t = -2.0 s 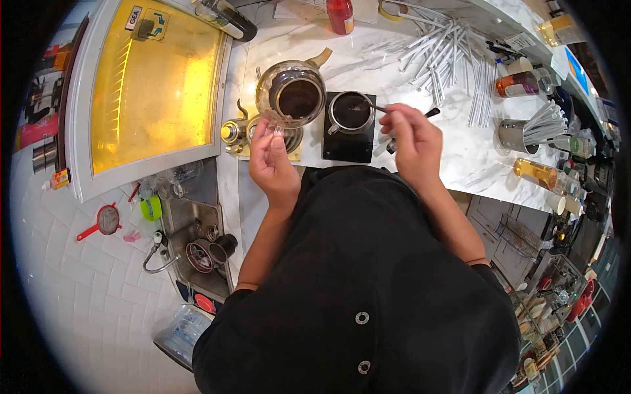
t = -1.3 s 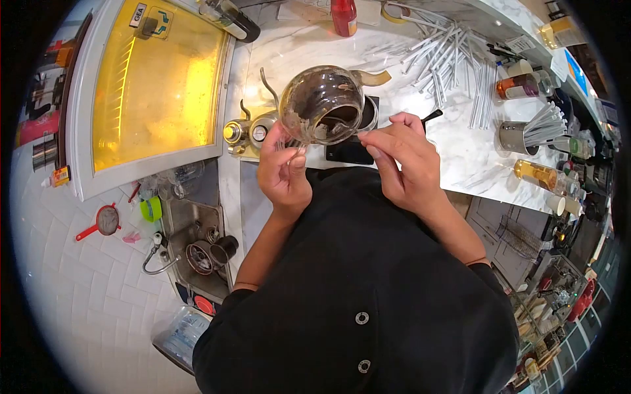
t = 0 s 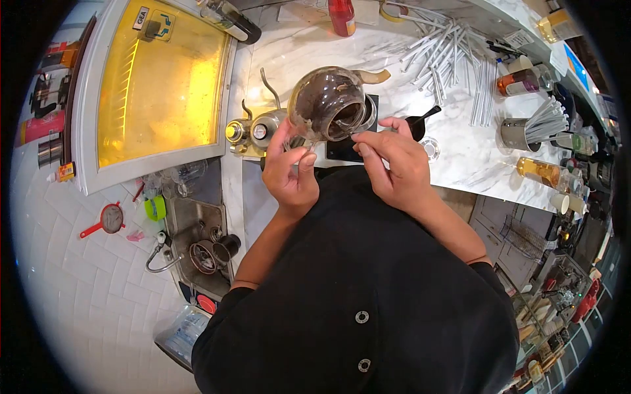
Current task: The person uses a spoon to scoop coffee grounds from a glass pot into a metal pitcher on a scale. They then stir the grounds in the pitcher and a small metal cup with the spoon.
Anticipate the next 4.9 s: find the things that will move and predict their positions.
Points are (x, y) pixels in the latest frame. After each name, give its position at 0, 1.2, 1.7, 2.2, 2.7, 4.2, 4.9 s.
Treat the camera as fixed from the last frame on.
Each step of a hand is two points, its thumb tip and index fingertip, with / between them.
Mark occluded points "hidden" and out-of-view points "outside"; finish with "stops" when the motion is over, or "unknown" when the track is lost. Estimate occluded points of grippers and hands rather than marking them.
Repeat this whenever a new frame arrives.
glass teapot with coffee grounds: (328, 103) (296, 94) (312, 101) (325, 108) (328, 110) (306, 98) (293, 84)
flat-handled metal spoon: (353, 133) (381, 113) (358, 138) (350, 139) (356, 140) (353, 118) (377, 106)
left hand: (313, 149)/(305, 146) (285, 136)/(282, 130) (291, 151)/(291, 140) (307, 159)/(299, 152) (310, 158)/(302, 153) (294, 144)/(286, 139) (272, 124)/(270, 119)
right hand: (363, 147)/(356, 136) (398, 119)/(393, 109) (378, 147)/(372, 139) (368, 154)/(357, 142) (371, 155)/(364, 141) (382, 113)/(363, 111) (392, 130)/(390, 118)

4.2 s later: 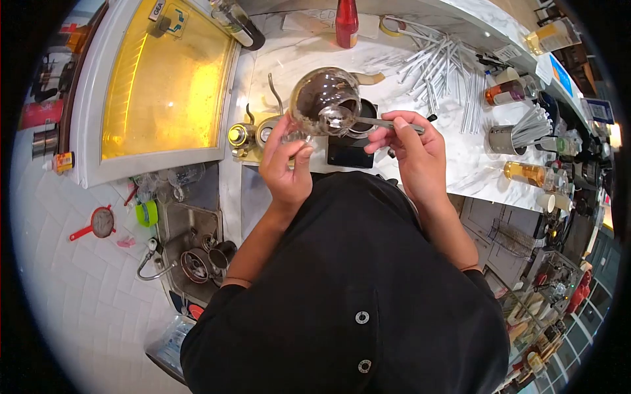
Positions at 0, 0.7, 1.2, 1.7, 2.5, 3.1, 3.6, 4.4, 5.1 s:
glass teapot with coffee grounds: (325, 101) (310, 89) (326, 101) (321, 103) (321, 103) (322, 103) (328, 105) (333, 102) (326, 96)
flat-handled metal spoon: (371, 121) (392, 111) (346, 133) (343, 133) (342, 134) (344, 135) (349, 135) (355, 131) (346, 131)
left hand: (313, 143)/(303, 139) (289, 125)/(286, 120) (298, 144)/(290, 137) (293, 146)/(288, 139) (298, 146)/(289, 137) (299, 144)/(292, 136) (309, 145)/(300, 138) (315, 141)/(305, 136) (303, 137)/(297, 131)
right hand: (398, 117)/(380, 115) (405, 133)/(405, 121) (358, 149)/(352, 135) (359, 154)/(347, 138) (363, 149)/(350, 137) (365, 153)/(352, 139) (373, 156)/(358, 139) (373, 147)/(362, 133) (365, 152)/(351, 134)

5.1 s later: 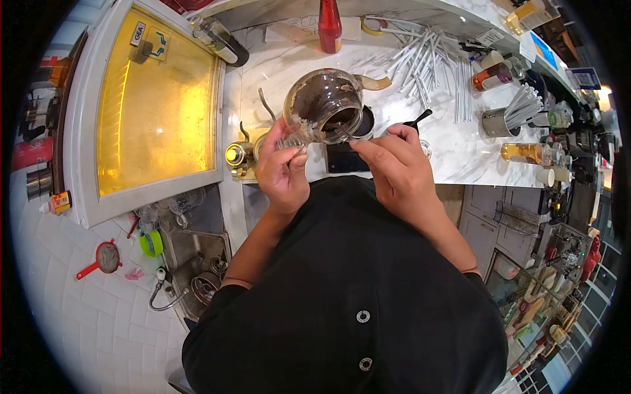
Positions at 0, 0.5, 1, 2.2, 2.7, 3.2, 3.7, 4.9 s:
glass teapot with coffee grounds: (324, 105) (322, 107) (325, 107) (331, 111) (332, 113) (299, 104) (311, 102) (341, 76)
flat-handled metal spoon: (350, 139) (346, 137) (349, 136) (359, 148) (364, 129) (396, 120) (371, 120) (348, 62)
left hand: (306, 150)/(299, 144) (303, 152)/(297, 145) (308, 151)/(298, 145) (319, 155)/(308, 150) (319, 154)/(309, 148) (290, 142)/(286, 135) (294, 137)/(293, 132) (321, 79)/(324, 84)
right hand: (372, 157)/(357, 141) (368, 157)/(352, 141) (372, 156)/(357, 140) (364, 151)/(356, 144) (383, 126)/(368, 124) (411, 125)/(401, 118) (387, 138)/(380, 126) (416, 151)/(436, 126)

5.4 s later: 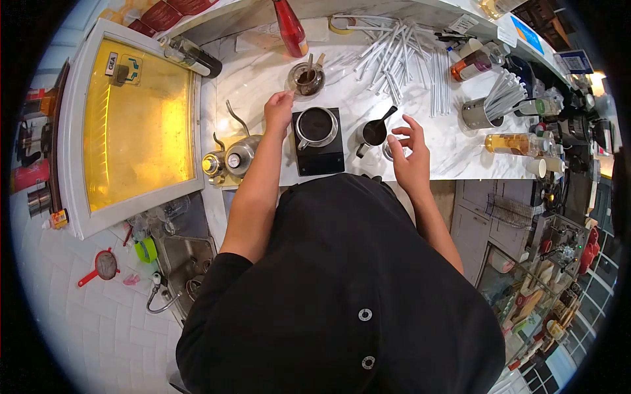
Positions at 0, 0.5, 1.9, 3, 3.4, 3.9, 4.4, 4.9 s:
long dark metal spoon: (386, 116) (387, 115) (326, 137) (307, 139) (311, 138) (309, 139) (310, 138) (315, 134)
left hand: (291, 89)/(290, 91) (272, 142)/(267, 135) (302, 143)/(298, 137) (306, 143)/(306, 149) stops
right hand: (390, 136)/(404, 115) (383, 114)/(390, 105) (338, 154)/(334, 144) (321, 151)/(315, 140) (327, 152)/(320, 142) (325, 152)/(318, 143) (324, 152)/(318, 142) (329, 149)/(323, 140)

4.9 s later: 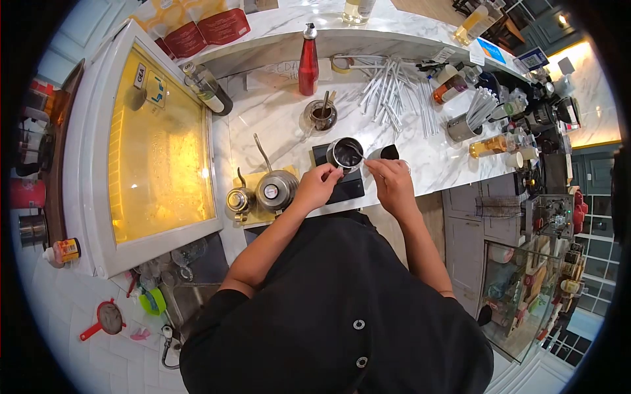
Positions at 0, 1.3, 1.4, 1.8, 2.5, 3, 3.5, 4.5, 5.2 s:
right hand: (372, 169)/(367, 161) (372, 174)/(368, 165) (372, 176)/(369, 167) (373, 179)/(369, 170) (375, 174)/(370, 163) (382, 170)/(377, 161) (385, 166)/(378, 160) (389, 163)/(377, 158) (389, 157)/(380, 150)

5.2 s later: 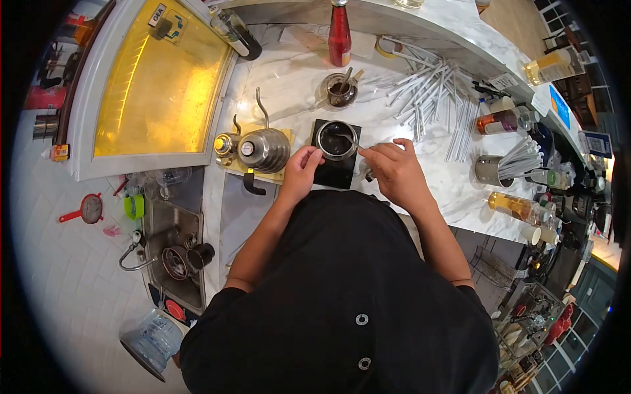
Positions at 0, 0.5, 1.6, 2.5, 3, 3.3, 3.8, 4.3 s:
long dark metal spoon: (356, 145) (352, 148) (352, 140) (355, 148) (357, 154) (387, 152) (408, 173) (406, 163)
left hand: (318, 148)/(322, 154) (318, 149)/(323, 153) (319, 150)/(324, 152) (317, 152)/(317, 150) (313, 154)/(313, 149) (306, 157)/(305, 150) (330, 174)/(331, 166) (324, 183)/(325, 176)

